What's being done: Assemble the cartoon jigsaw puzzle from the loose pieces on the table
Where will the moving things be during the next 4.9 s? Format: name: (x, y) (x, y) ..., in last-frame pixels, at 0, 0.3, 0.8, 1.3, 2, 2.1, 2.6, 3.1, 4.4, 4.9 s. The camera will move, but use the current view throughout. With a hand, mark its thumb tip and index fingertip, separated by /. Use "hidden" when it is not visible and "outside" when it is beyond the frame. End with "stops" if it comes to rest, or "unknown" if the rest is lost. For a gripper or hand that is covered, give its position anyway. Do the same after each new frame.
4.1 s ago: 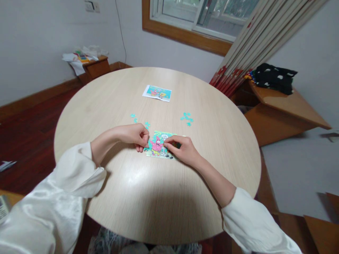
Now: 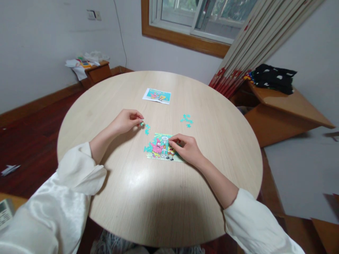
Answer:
turquoise puzzle piece: (147, 127) (147, 127) (148, 128) (147, 127) (150, 125) (152, 126) (150, 124) (153, 133) (152, 132) (148, 134)
left hand: (142, 121)/(143, 121) (143, 125)/(143, 127) (146, 128)/(148, 128) (145, 128)/(146, 128) (148, 126)/(148, 126) (150, 127)/(150, 128) (148, 125)/(149, 127) (152, 134)/(152, 134) (149, 129)/(154, 133) (145, 133)/(151, 136)

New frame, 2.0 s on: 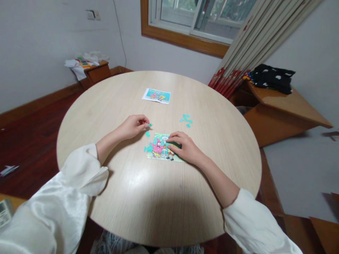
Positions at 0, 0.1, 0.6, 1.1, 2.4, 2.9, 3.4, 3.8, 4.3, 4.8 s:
turquoise puzzle piece: (150, 126) (152, 126) (150, 125) (152, 133) (151, 133) (148, 134) (152, 136) stops
left hand: (148, 126)/(148, 127) (150, 127)/(150, 128) (148, 125)/(149, 127) (152, 134)/(152, 134) (149, 129)/(154, 133) (145, 133)/(151, 136) (153, 135)/(152, 136) (152, 135)/(150, 136) (151, 137)/(152, 138) (150, 139)/(152, 139)

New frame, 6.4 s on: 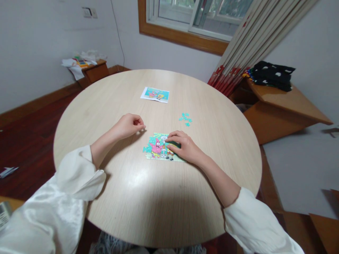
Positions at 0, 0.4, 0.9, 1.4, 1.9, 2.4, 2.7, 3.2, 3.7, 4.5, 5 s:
turquoise puzzle piece: hidden hidden hidden hidden hidden hidden hidden (131, 119) (131, 119) (131, 120) (149, 128)
left hand: (145, 127)/(143, 129) (139, 122)/(134, 128) (135, 121)/(138, 121) (138, 127)/(138, 127) (138, 128)/(138, 128) (133, 117)/(137, 117) (131, 116)/(135, 116) (130, 119)/(131, 120) (129, 120)/(130, 119) (130, 122)/(129, 120) (147, 129)/(146, 128)

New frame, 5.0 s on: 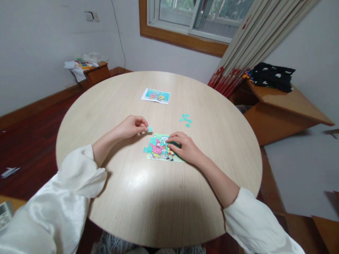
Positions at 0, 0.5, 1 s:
left hand: (147, 129)/(147, 129) (151, 134)/(151, 135) (150, 135)/(151, 136)

